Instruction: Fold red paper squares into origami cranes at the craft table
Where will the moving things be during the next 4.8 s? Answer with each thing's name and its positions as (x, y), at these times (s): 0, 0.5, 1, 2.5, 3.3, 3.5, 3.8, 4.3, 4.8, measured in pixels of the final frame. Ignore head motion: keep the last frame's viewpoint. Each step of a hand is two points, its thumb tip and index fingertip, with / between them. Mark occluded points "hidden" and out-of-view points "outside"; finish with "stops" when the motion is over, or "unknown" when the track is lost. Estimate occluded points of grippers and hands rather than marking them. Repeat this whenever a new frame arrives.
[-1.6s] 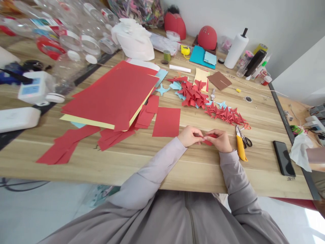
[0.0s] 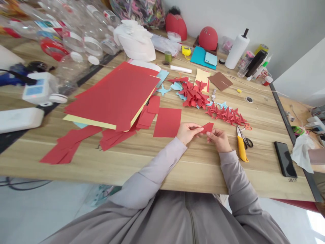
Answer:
left hand: (206, 128)/(202, 128) (209, 133)/(206, 132) (206, 131)/(203, 130) (203, 127)/(202, 125) (206, 134)/(206, 126) (206, 133)/(205, 127) (205, 136)/(204, 130) (205, 135)/(204, 132) (204, 132)/(202, 129)
right hand: (206, 133)/(210, 137) (201, 135)/(203, 137) (203, 136)/(205, 137) (210, 128)/(211, 135) (210, 129)/(214, 120) (208, 132)/(215, 118) (205, 135)/(209, 128) (203, 137)/(205, 131) (201, 133)/(204, 130)

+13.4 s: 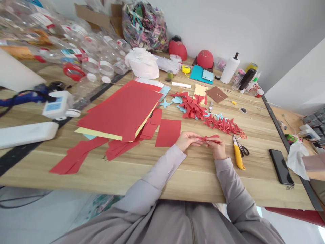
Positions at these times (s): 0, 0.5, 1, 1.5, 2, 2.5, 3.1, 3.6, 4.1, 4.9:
left hand: (202, 139)/(201, 138) (199, 139)/(201, 137) (205, 140)/(205, 141) (205, 143)/(203, 141) (204, 142)/(203, 139) (203, 142)/(203, 140) (204, 145)/(202, 142) stops

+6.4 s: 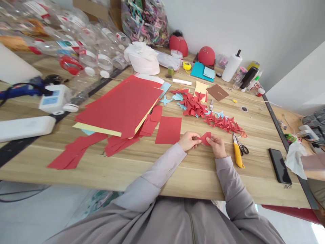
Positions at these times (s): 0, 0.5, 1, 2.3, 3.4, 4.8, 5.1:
left hand: (203, 142)/(201, 143) (205, 143)/(202, 140) (206, 141)/(202, 136) (200, 136)/(198, 134) (202, 141)/(201, 139) (205, 140)/(200, 142) (205, 145)/(200, 146)
right hand: (206, 138)/(203, 138) (204, 139)/(206, 137) (204, 140)/(206, 138) (202, 144)/(206, 130) (205, 141)/(206, 140) (214, 134)/(216, 126) (204, 144)/(211, 127)

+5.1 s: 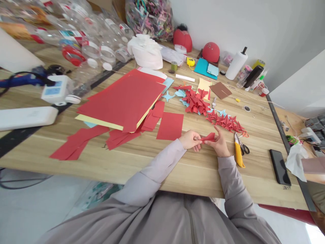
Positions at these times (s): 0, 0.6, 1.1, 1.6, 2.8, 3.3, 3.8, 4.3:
left hand: (206, 143)/(201, 144) (210, 143)/(208, 138) (208, 137)/(206, 137) (208, 136)/(204, 137) (205, 136)/(204, 134) (205, 134)/(203, 134) (203, 131)/(203, 132) (205, 134)/(202, 135)
right hand: (205, 142)/(213, 125) (208, 138)/(214, 127) stops

